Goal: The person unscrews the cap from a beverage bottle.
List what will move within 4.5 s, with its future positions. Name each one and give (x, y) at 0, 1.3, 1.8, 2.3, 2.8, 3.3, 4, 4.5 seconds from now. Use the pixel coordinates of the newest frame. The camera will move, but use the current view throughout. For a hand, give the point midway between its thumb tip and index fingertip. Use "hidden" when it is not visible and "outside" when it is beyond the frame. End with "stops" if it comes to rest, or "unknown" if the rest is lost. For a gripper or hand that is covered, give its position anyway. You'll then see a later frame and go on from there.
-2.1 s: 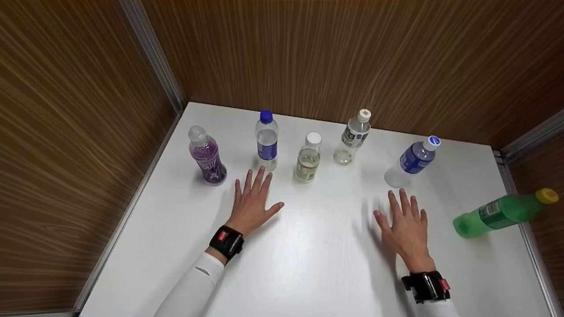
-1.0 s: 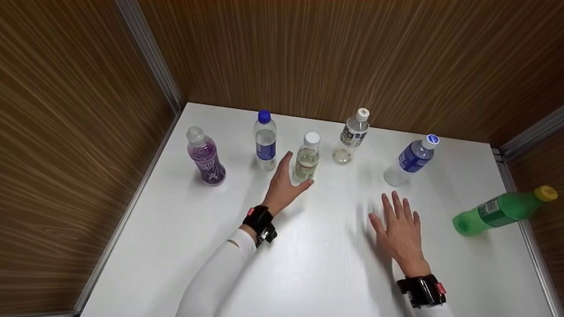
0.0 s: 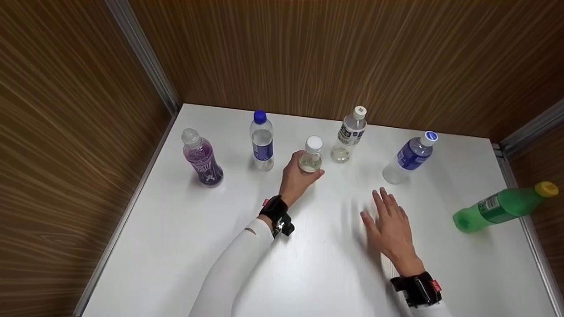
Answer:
small clear bottle with pale green label: (308, 165) (306, 199) (308, 208) (311, 208) (309, 213) (309, 218) (303, 212) (302, 211)
white bottle cap: (314, 144) (338, 191) (341, 194) (343, 194) (340, 200) (340, 206) stops
left hand: (319, 159) (319, 193) (319, 204) (326, 205) (325, 211) (325, 218) (316, 208) (313, 207)
right hand: (373, 200) (339, 183) (342, 188) (344, 187) (340, 194) (336, 200) (339, 193) (340, 199)

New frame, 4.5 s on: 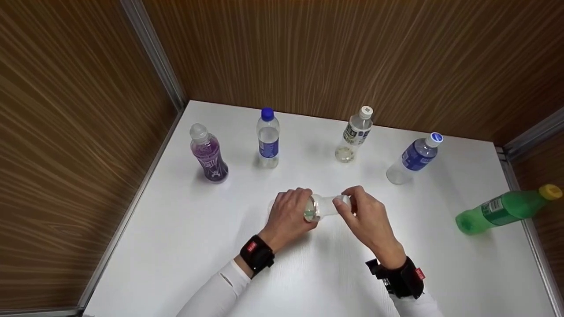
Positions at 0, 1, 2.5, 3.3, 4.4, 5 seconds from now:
white bottle cap: (344, 203) (342, 205) (340, 213) (341, 215) (342, 208) (348, 205)
left hand: (318, 204) (315, 207) (313, 214) (313, 217) (314, 209) (310, 208)
right hand: (345, 196) (342, 201) (342, 210) (341, 214) (342, 206) (348, 204)

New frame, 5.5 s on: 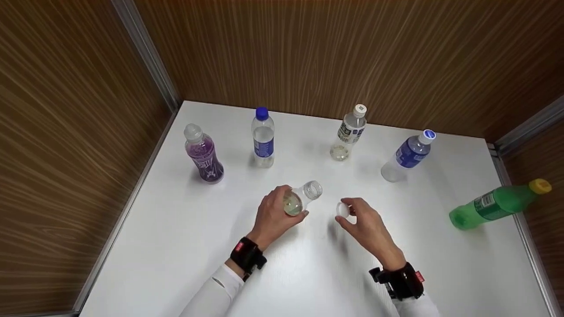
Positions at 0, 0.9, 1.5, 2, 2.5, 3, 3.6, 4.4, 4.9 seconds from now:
small clear bottle with pale green label: (292, 203) (288, 198) (287, 194) (287, 190) (293, 172) (300, 157) stops
white bottle cap: (343, 210) (332, 219) stops
left hand: (304, 199) (300, 192) (299, 188) (296, 182) (303, 164) (310, 148) (310, 146) (301, 158) (280, 164)
right hand: (344, 208) (337, 218) (335, 218) (338, 210) (353, 205) (355, 205) (354, 206) (352, 206) (348, 206)

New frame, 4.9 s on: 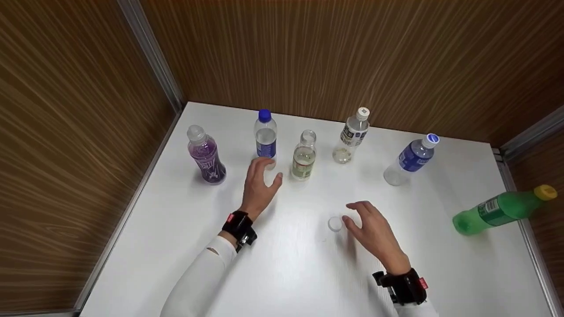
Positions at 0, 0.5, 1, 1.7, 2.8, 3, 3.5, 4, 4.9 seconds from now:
clear water bottle with blue label: (265, 144) (265, 144) (266, 144) (265, 144) (265, 162) (271, 173) (293, 196) (300, 200) (304, 207)
blue bottle cap: (264, 115) (264, 115) (264, 115) (264, 115) (263, 133) (278, 147) (324, 183) (340, 198) (349, 203)
left hand: (282, 166) (268, 144) (270, 138) (271, 135) (275, 157) (283, 169) (300, 194) (305, 199) (316, 202)
right hand: (350, 209) (347, 211) (347, 211) (348, 213) (345, 214) (345, 211) (341, 200) (344, 192) (346, 195)

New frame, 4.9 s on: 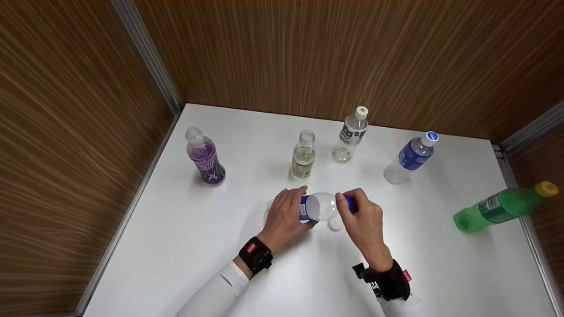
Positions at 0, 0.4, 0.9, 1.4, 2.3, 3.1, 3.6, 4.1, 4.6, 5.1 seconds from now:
clear water bottle with blue label: (304, 208) (304, 209) (307, 214) (309, 217) (309, 220) (304, 210) (304, 212) (305, 213) (307, 216) (304, 209)
left hand: (316, 202) (316, 206) (320, 211) (321, 217) (323, 223) (313, 209) (313, 210) (316, 212) (321, 215) (314, 206)

